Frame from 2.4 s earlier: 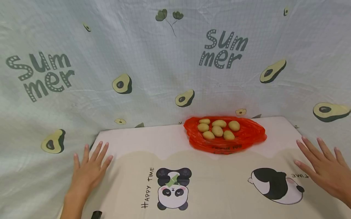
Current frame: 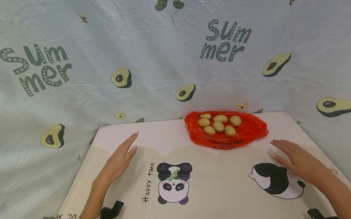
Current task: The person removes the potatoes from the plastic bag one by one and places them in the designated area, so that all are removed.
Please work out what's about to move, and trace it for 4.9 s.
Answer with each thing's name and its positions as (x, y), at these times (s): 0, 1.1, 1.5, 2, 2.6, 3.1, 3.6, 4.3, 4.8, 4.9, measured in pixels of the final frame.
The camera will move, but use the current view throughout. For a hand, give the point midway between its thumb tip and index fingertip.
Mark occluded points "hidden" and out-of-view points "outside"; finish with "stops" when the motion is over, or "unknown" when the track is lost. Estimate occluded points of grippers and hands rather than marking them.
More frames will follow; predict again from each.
left hand: (136, 141) (162, 135) (175, 133) (190, 126) (207, 121) (209, 123) (209, 127) (209, 132) (211, 129) (212, 126)
right hand: (268, 150) (256, 131) (250, 126) (246, 126) (247, 128) (253, 123) (253, 124) (252, 128) stops

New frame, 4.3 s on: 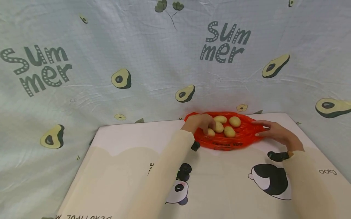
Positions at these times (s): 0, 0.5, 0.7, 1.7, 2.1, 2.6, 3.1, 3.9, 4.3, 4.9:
small yellow potato: (210, 132) (211, 128) (210, 124) (197, 125) (190, 126) (186, 127) (181, 129) (168, 128) (162, 131) (152, 130)
left hand: (208, 133) (210, 130) (211, 127) (199, 127) (192, 128) (188, 129) (182, 131) (170, 129) (163, 132) (154, 130)

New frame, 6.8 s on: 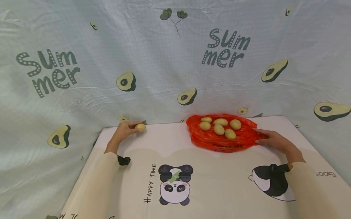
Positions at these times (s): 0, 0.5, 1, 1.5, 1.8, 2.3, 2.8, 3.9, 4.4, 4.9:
left hand: (139, 127) (139, 129) (137, 128) (152, 125) (172, 126) (201, 129) (220, 128) (230, 133) (231, 135) (231, 137)

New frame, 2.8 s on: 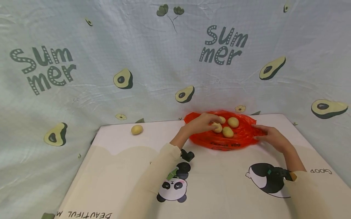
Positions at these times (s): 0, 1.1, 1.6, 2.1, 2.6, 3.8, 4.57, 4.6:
small yellow potato: (228, 132) (228, 132) (229, 132) (229, 132) (226, 125) (184, 109) (168, 112) (168, 112)
left hand: (218, 126) (227, 130) (229, 133) (228, 135) (226, 129) (183, 113) (168, 116) (168, 116)

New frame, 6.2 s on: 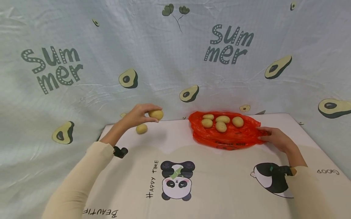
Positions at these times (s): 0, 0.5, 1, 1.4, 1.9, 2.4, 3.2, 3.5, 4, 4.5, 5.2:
small yellow potato: (156, 114) (153, 113) (150, 116) (151, 118) (153, 120) (155, 121) (154, 123) (154, 122) (155, 127) stops
left hand: (157, 117) (153, 115) (151, 117) (152, 118) (154, 120) (156, 121) (155, 123) (155, 123) (156, 127) (155, 127) (175, 125)

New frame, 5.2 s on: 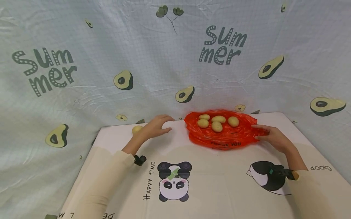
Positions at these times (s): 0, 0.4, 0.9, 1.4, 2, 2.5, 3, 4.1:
left hand: (171, 126) (188, 126) (205, 124) (216, 123) (223, 120) (220, 126) (219, 125) (215, 128)

